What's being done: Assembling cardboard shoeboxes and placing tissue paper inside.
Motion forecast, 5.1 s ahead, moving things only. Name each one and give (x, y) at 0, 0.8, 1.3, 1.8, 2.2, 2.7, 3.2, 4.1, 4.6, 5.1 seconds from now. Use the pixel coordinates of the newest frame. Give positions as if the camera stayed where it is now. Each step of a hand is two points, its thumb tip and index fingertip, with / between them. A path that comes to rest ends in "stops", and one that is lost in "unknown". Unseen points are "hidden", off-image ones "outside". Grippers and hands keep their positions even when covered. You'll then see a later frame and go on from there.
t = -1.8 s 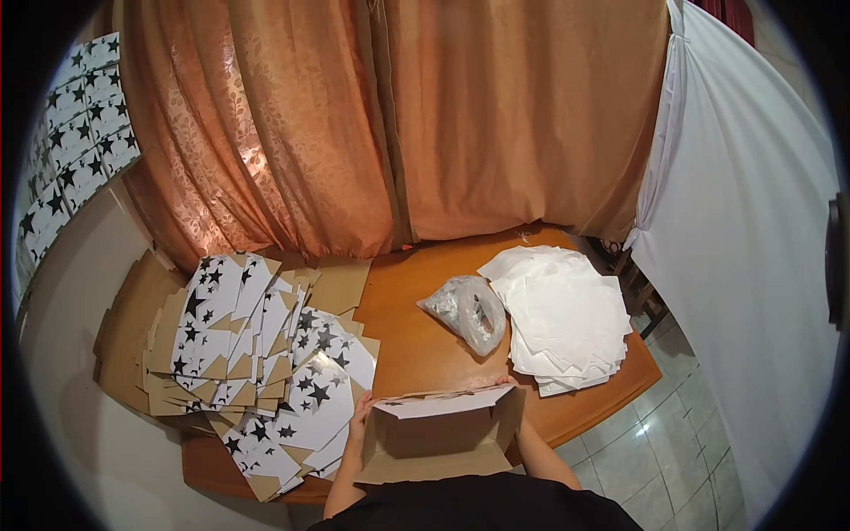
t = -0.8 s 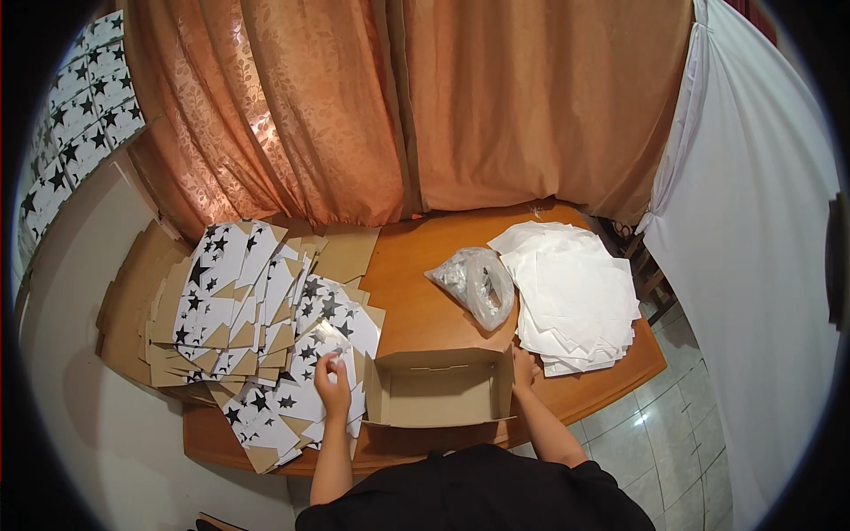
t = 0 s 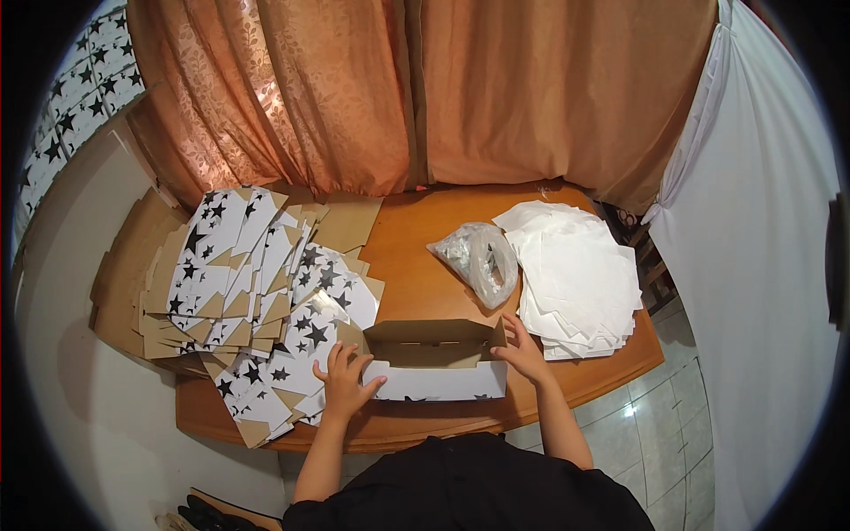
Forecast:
star-patterned cardboard shoebox: (433, 364) (432, 366) (427, 367) (424, 367) (428, 364) (430, 364) (428, 366) (420, 345) stops
left hand: (385, 383)/(372, 364) (419, 367)/(411, 347) (412, 375)/(409, 362) (338, 354)/(311, 334) (396, 365)/(357, 331) (400, 362)/(362, 332) (384, 352)/(361, 334) (368, 377)/(362, 362) (376, 397)/(368, 368) (464, 387)/(473, 373)
right hand: (498, 344)/(503, 318) (522, 326)/(504, 326) (467, 355)/(485, 322) (474, 351)/(480, 329) (473, 345)/(476, 321) (468, 356)/(481, 338) (479, 341)/(494, 326) (485, 374)/(481, 359) (494, 366)/(499, 344) (492, 389)/(493, 371)

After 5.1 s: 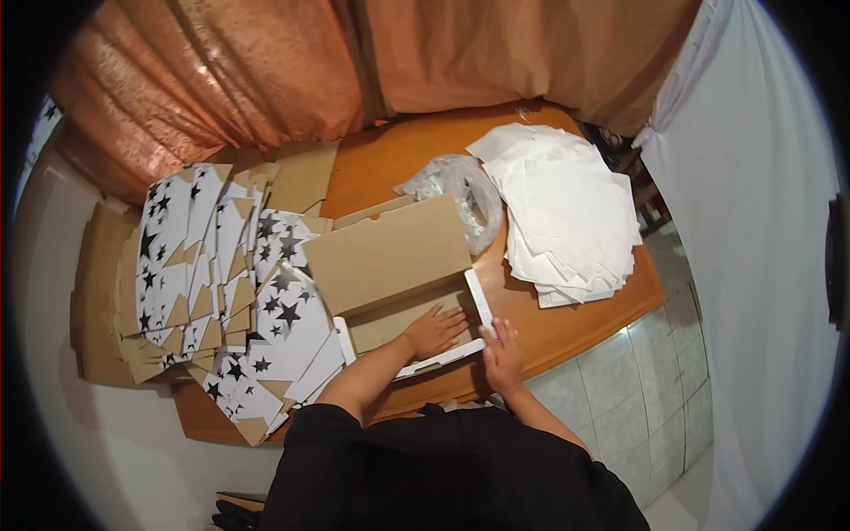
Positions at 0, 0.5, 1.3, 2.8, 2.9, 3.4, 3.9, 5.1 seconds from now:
white tissue paper sheet: (571, 207) (571, 207) (571, 207) (603, 277) (591, 280) (414, 319) (406, 315) (418, 333)
left hand: (456, 343)/(465, 326) (421, 362)/(416, 334) (435, 341)/(438, 324) (533, 293)/(538, 271) (525, 289)/(532, 277) (362, 306)/(359, 307) (367, 304)/(352, 280) (430, 346)/(448, 333)
right hand: (487, 348)/(486, 326) (481, 357)/(479, 339) (515, 318)/(517, 307) (690, 310)/(689, 287) (692, 306)/(695, 279) (477, 310)/(479, 309) (456, 299)/(466, 300) (515, 317)/(516, 311)

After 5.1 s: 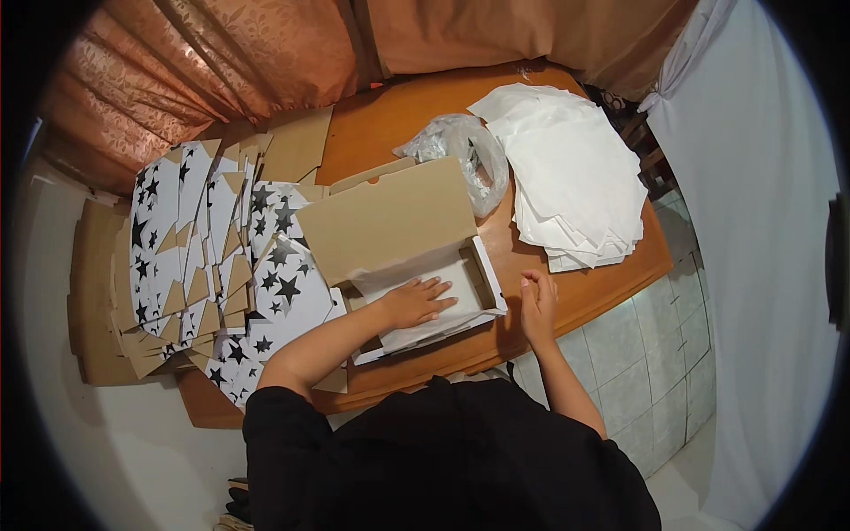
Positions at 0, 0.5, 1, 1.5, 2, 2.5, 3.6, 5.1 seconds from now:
white tissue paper sheet: (422, 300) (422, 298) (420, 298) (408, 290) (412, 297) stops
left hand: (435, 314)/(453, 299) (387, 325)/(402, 308) (409, 352)/(404, 318) (419, 365)/(419, 336) (405, 332)/(397, 325) (385, 314)/(379, 306) (391, 313)/(394, 310) (419, 328)/(405, 303)
right hand: (524, 281)/(525, 275) (521, 279)/(516, 274) (497, 290)/(500, 276) (435, 323)/(428, 295) (430, 327)/(440, 311) (444, 294)/(445, 280) (451, 288)/(444, 285) (492, 197)/(495, 189)

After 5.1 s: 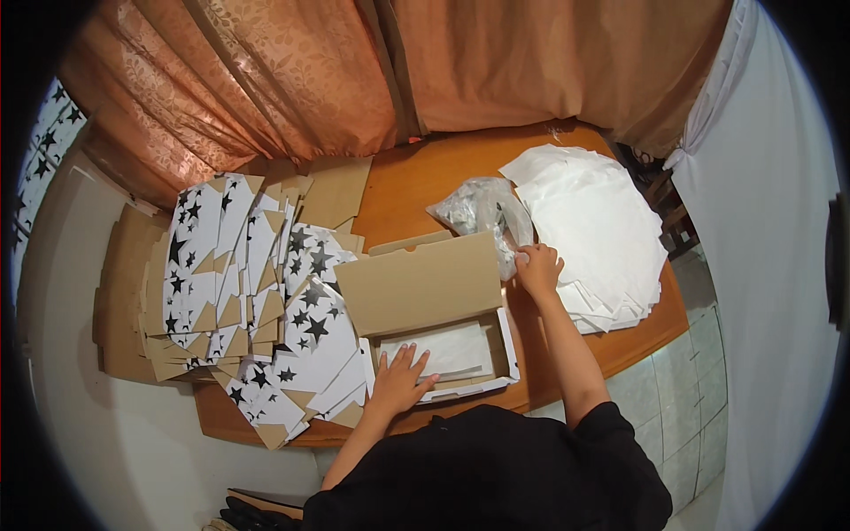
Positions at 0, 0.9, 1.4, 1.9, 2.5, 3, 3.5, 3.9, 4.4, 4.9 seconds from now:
star-patterned cardboard shoebox: (432, 339) (433, 336) (432, 333) (432, 341) (439, 355) stops
small silica gel packet: (515, 252) (434, 347) (442, 350) (442, 350) hidden hidden hidden hidden hidden hidden
left hand: (435, 378)/(425, 354) (437, 390)/(423, 370) (434, 392)/(419, 373) (425, 406)/(389, 375) (420, 400)/(426, 392) (420, 408)/(428, 401) (422, 398)/(422, 390) stops
right hand: (515, 259)/(518, 252) (453, 347)/(455, 343) (490, 278)/(512, 242) (499, 259)/(508, 239) (481, 387)/(520, 324) (484, 384)/(501, 360) (490, 384)/(502, 365) (490, 381)/(491, 369) (460, 395)/(453, 388) (457, 391)/(455, 380)

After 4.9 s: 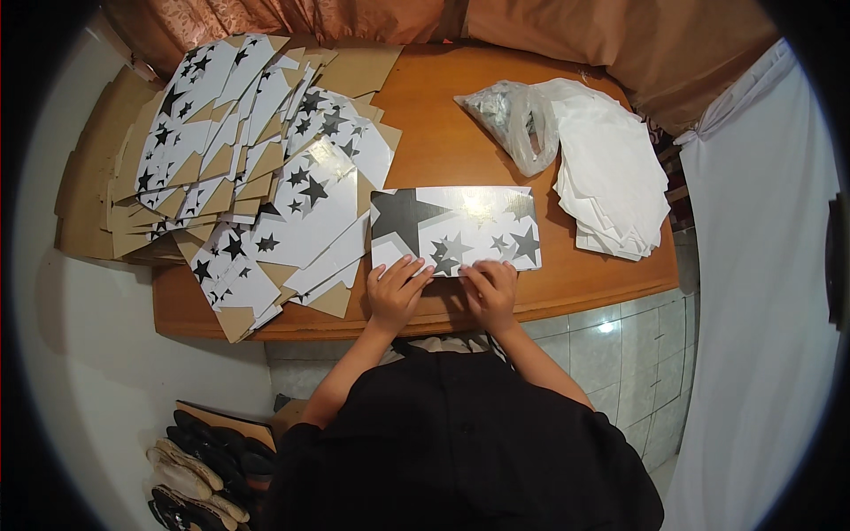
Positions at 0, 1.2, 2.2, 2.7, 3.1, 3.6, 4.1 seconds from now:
star-patterned cardboard shoebox: (454, 232) (449, 207) (144, 242) hidden hidden hidden hidden
left hand: (427, 280)/(429, 270) (366, 255)/(360, 242) (102, 453)/(75, 419) unknown
right hand: (466, 281)/(468, 265) (518, 241)/(537, 211) (348, 263)/(376, 224) unknown

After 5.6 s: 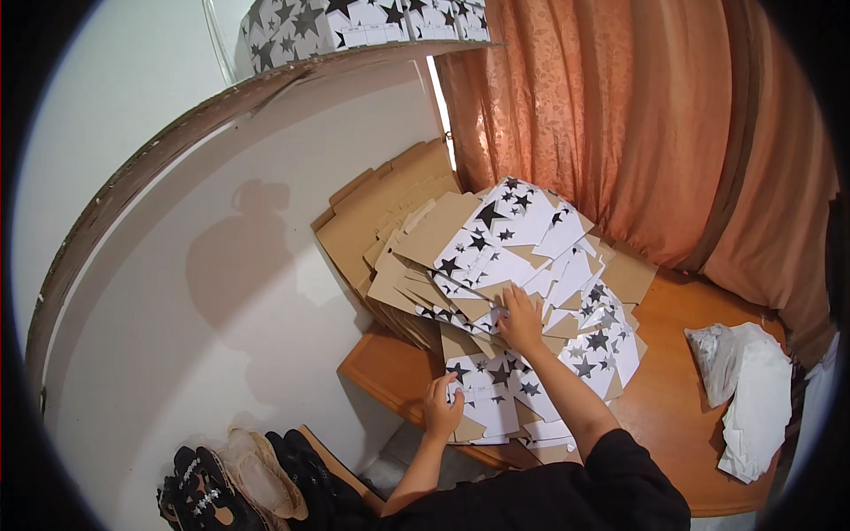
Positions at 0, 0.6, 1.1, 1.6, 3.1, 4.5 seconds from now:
star-patterned cardboard shoebox: (489, 236) (476, 285) (486, 308) (598, 370) (628, 449) (630, 427)
left hand: (456, 391)/(452, 376) (454, 377)/(450, 355) (397, 367)/(383, 357) (518, 374)/(502, 353) (594, 401)/(595, 404) (577, 359)/(578, 357)
right hand: (504, 315)/(505, 295) (500, 368)/(493, 363) (612, 371)/(629, 350) (717, 371)/(712, 356) (683, 449)/(687, 441) (690, 426)/(695, 419)

